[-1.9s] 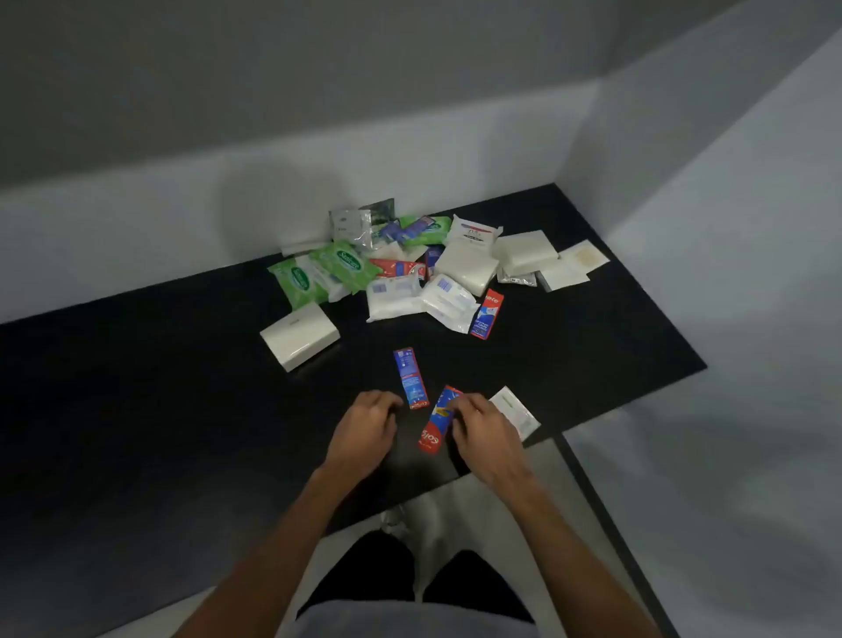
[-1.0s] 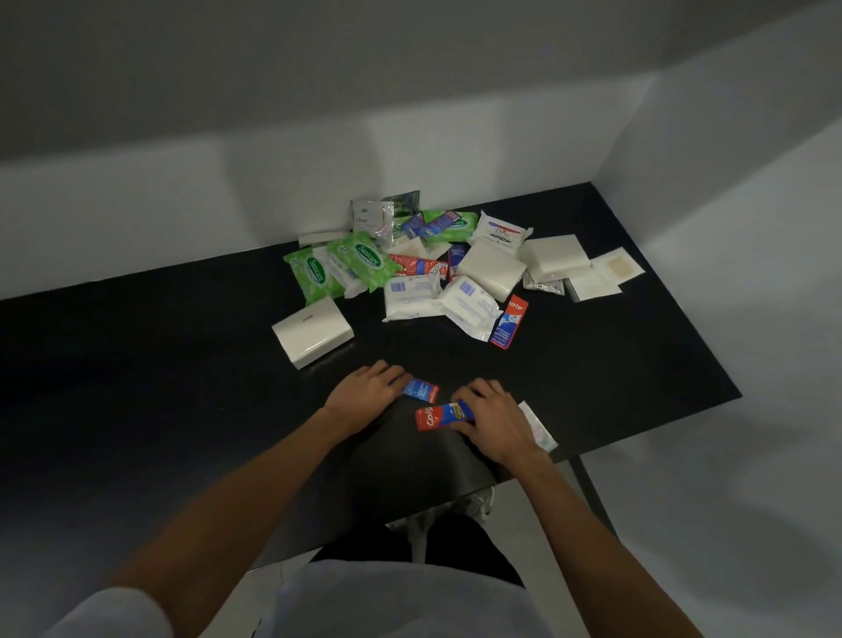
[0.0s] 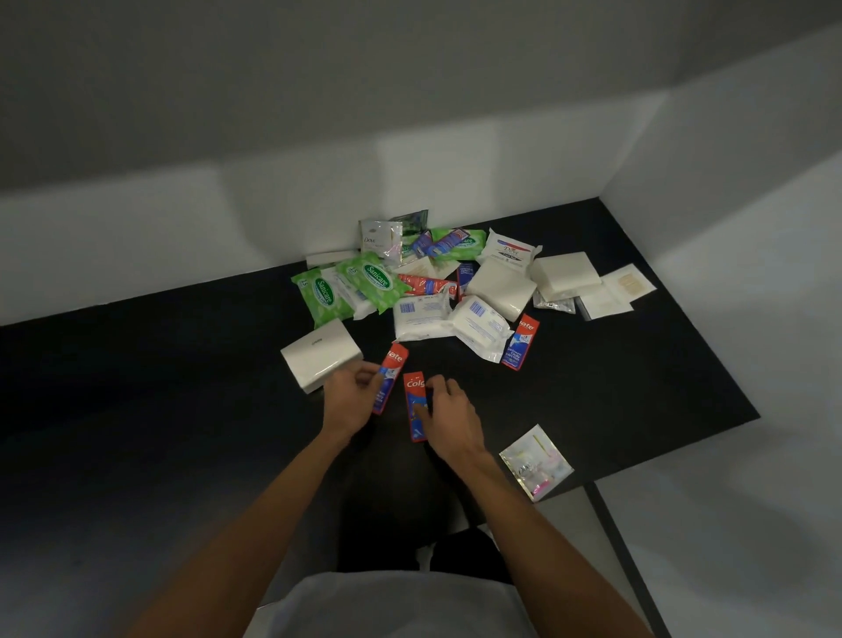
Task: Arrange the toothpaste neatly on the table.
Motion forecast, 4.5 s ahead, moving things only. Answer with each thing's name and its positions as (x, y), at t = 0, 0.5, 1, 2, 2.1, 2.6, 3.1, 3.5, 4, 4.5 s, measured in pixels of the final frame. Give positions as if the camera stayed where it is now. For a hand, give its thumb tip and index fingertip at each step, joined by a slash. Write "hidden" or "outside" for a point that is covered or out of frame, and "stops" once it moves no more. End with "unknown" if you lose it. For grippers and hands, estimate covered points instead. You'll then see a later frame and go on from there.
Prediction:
red and blue Colgate toothpaste sachet: (417, 406) (421, 418) (420, 404) (397, 416) (396, 417) (402, 416) (407, 411) stops
red and blue Colgate toothpaste sachet: (388, 378) (431, 370) (455, 402) (415, 413) (412, 414) (423, 412) (436, 411) stops
red and blue Colgate toothpaste sachet: (520, 342) (520, 342) (520, 342) (520, 342) (520, 342) (520, 342) (520, 342) (523, 338) (533, 334) (483, 367)
left hand: (379, 376)/(378, 369) (425, 376)/(423, 370) (427, 432)/(413, 376) (405, 444)/(388, 386) (405, 444)/(390, 386) (414, 433)/(399, 381) (522, 364)/(517, 344) (525, 376)/(522, 354) (525, 356)/(522, 348) (469, 337)/(474, 346)
right hand: (418, 405)/(428, 385) (436, 380)/(438, 371) (461, 412)/(466, 391) (418, 433)/(413, 386) (416, 433)/(410, 386) (436, 407)/(437, 371) (542, 334)/(552, 321) (527, 341)/(538, 316) (546, 324)/(556, 304) (492, 357)/(499, 349)

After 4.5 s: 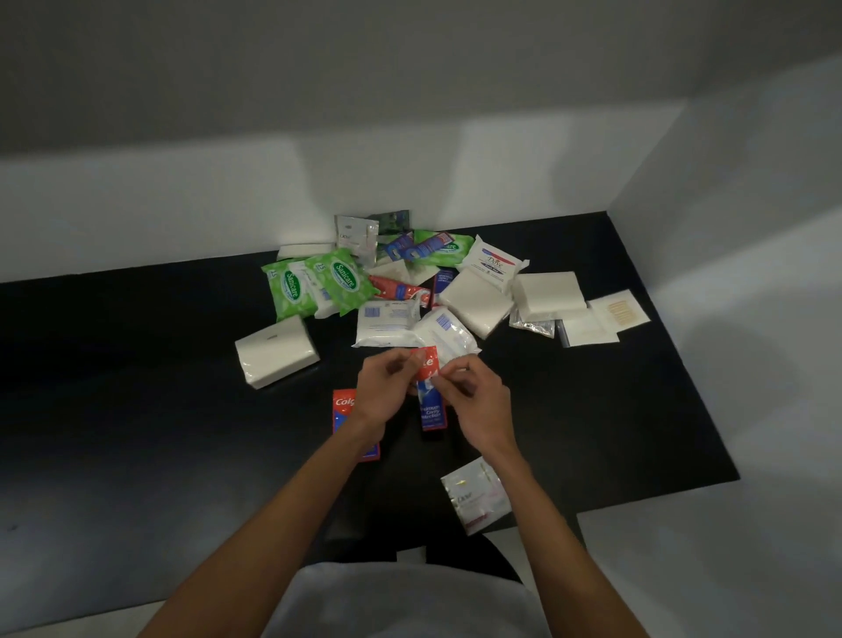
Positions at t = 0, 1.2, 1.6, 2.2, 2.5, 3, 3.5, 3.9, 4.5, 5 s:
red and blue Colgate toothpaste sachet: (343, 412) (344, 432) stops
red and blue Colgate toothpaste sachet: (430, 388) (368, 423) (367, 421) (369, 428) (369, 428) (369, 428) (369, 428) (369, 428) (369, 428) hidden
red and blue Colgate toothpaste sachet: (400, 291) (400, 291) (400, 291) (400, 291) (390, 290) (387, 277) (353, 325) (348, 335) (355, 373) (365, 418)
left hand: (417, 355)/(423, 365) (362, 460)/(358, 391) (362, 458)/(359, 388) (357, 326)/(348, 295) (353, 328)/(347, 289) (356, 315)/(353, 303) (345, 313)/(350, 310) (338, 327)/(331, 316) (355, 397)/(351, 393) (355, 437)/(349, 382)
right hand: (435, 381)/(444, 374) (369, 435)/(368, 405) (371, 429)/(372, 403) (416, 292)/(423, 284) (412, 295)/(417, 277) (405, 287)/(407, 285) (348, 361)/(356, 340) (365, 363)/(385, 346) (367, 355)/(380, 339) (383, 417)/(384, 411)

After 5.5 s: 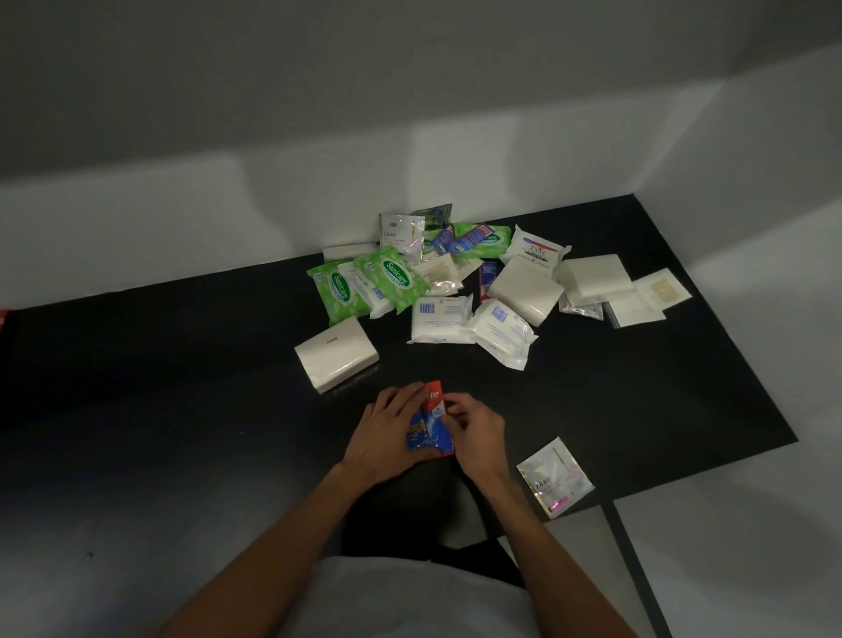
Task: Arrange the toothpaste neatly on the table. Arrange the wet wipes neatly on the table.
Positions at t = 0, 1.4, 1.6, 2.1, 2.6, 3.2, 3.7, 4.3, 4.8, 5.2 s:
red and blue Colgate toothpaste sachet: (416, 426) (416, 414) (416, 414) (416, 414) (416, 414) (416, 414) (416, 414) (412, 404) (427, 423) (426, 422)
red and blue Colgate toothpaste sachet: (437, 417) (463, 415) (463, 415) (463, 415) (463, 415) (463, 415) (463, 415) (441, 393) (444, 419) (442, 419)
white Dove wet wipes pack: (501, 333) (517, 332) (526, 341) (566, 360) (575, 360) (588, 378) stops
silvery white Dove sachet: (555, 478) (555, 478) (555, 478) (555, 478) (555, 478) (555, 478) (555, 478) (549, 472) (495, 426) (479, 406)
left hand: (443, 450)/(425, 386) (497, 342)/(486, 312) (512, 365)/(509, 321) (545, 370)/(539, 343) (551, 356)/(529, 351) (566, 374)/(546, 363) (533, 378)/(527, 359) (462, 418)/(464, 396) (436, 425)/(432, 389) (439, 412)/(433, 379)
right hand: (446, 419)/(442, 403) (501, 365)/(523, 327) (512, 375)/(529, 333) (582, 331)/(556, 359) (578, 353)/(578, 355) (593, 371)/(603, 380) (596, 374)/(611, 350) (551, 482)/(545, 461) (491, 431)/(490, 409) (473, 409)/(474, 387)

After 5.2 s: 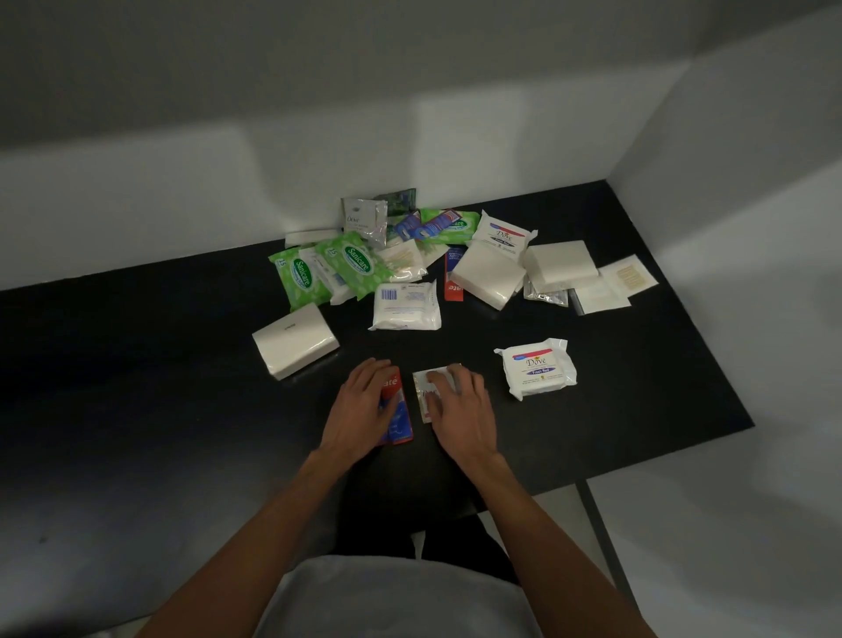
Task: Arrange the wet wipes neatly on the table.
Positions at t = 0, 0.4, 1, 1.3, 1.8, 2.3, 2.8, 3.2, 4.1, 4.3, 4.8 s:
white Dove wet wipes pack: (405, 306) (405, 306) (407, 313) (407, 328) (424, 328) (487, 351) (537, 360) (539, 363) (539, 370) stops
left hand: (395, 399)/(391, 366) (386, 355)/(376, 326) (390, 354)/(387, 309) (394, 347)/(392, 313) (406, 315)/(406, 311) (467, 330)/(468, 340) (533, 354)/(510, 352) (537, 356)/(507, 339) (505, 313)/(497, 305) (496, 261)/(488, 254) (486, 232)/(471, 225)
right hand: (431, 396)/(433, 375) (431, 359)/(438, 330) (422, 351)/(420, 306) (421, 347)/(425, 321) (440, 325)/(440, 310) (507, 343)/(509, 343) (560, 347)/(564, 348) (562, 349)/(567, 346) (580, 318)/(585, 316) (567, 262)/(571, 259) (520, 237)/(538, 248)

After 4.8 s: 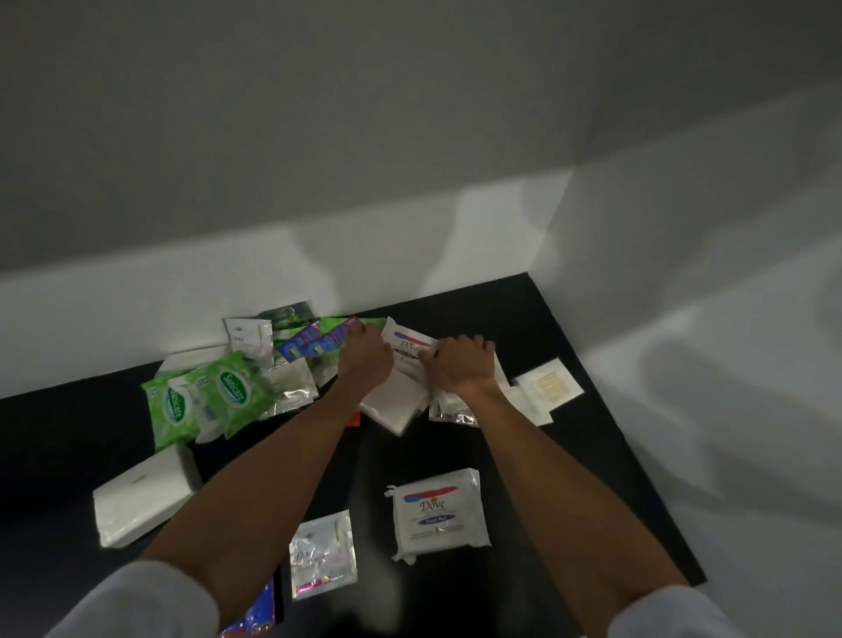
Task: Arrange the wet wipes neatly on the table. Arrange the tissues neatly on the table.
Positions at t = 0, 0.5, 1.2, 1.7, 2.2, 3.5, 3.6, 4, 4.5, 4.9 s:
white Dove wet wipes pack: (409, 345) (411, 344) (426, 370) (441, 491) (436, 508) (428, 516) stops
white tissue pack: (395, 399) (395, 399) (395, 399) (395, 399) (395, 399) (395, 399) (395, 399) (378, 394) (388, 378) (460, 393)
left hand: (386, 343)/(372, 334) (386, 332)/(382, 333) (403, 357)/(406, 361) (419, 482)/(412, 487) (414, 497)/(399, 513) (362, 426)/(344, 416) (358, 408)/(339, 400) (361, 393)/(359, 402) (374, 369)/(364, 366) (432, 368)/(428, 358)
right hand: (420, 350)/(447, 357) (409, 351)/(434, 358) (443, 359)/(452, 350) (468, 468)/(469, 480) (459, 491)/(471, 488) (443, 430)/(455, 420) (417, 414)/(434, 393) (383, 439)/(401, 372) (387, 421)/(416, 359) (486, 384)/(487, 364)

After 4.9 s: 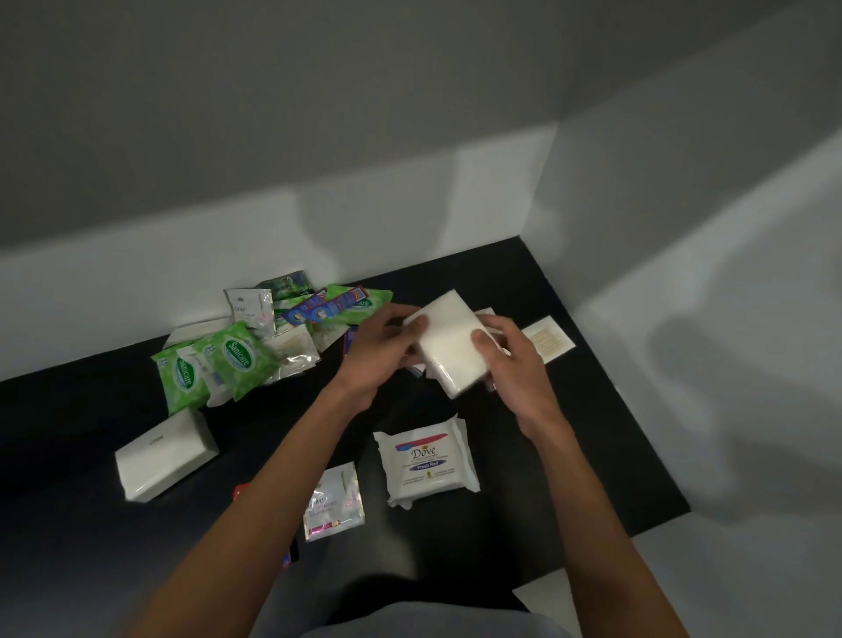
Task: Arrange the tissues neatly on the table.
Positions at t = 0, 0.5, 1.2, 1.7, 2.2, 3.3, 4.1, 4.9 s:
white tissue pack: (453, 342) (524, 415) (518, 443) (517, 443) (517, 443) (517, 443) hidden hidden
white tissue pack: (473, 336) (473, 336) (473, 336) (473, 336) (472, 336) (526, 372) (526, 437) (521, 435)
left hand: (425, 321)/(421, 313) (504, 384)/(498, 378) (505, 414)/(502, 403) (451, 354)/(448, 343) (460, 341)/(438, 339) (499, 365)/(502, 340) (514, 414)/(509, 405) (485, 370)/(487, 368)
right hand: (477, 332)/(477, 314) (545, 410)/(549, 398) (530, 433)/(541, 425) (528, 382)/(534, 374) (490, 323)/(506, 334) (525, 385)/(553, 363) (528, 440)/(549, 429) (537, 422)/(553, 401)

